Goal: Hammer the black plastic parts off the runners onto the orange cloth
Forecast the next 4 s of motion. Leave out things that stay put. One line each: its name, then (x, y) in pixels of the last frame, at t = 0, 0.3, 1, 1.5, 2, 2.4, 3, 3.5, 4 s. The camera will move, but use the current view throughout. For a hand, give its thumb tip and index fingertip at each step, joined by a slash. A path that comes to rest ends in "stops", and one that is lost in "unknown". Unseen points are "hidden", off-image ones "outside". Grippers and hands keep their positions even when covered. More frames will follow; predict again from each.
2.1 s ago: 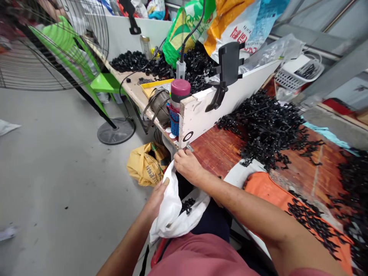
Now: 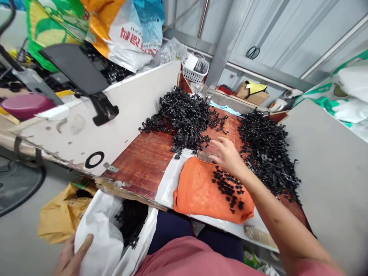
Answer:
white woven sack: (111, 232) (112, 226) (108, 230) (109, 236) (108, 232) (109, 231) (99, 237) (110, 230) (100, 237)
bunch of black plastic runners: hidden (189, 122) (190, 121) (189, 124) (185, 128) (145, 163) (140, 188) (146, 172) (113, 204)
right hand: (210, 154)/(210, 141) (173, 129)/(185, 115) (180, 122)/(187, 116) (181, 123)/(186, 119) (177, 133)/(181, 124) (140, 187)/(129, 185) (115, 240)/(117, 239) (153, 175)/(147, 157) (120, 231)/(113, 236)

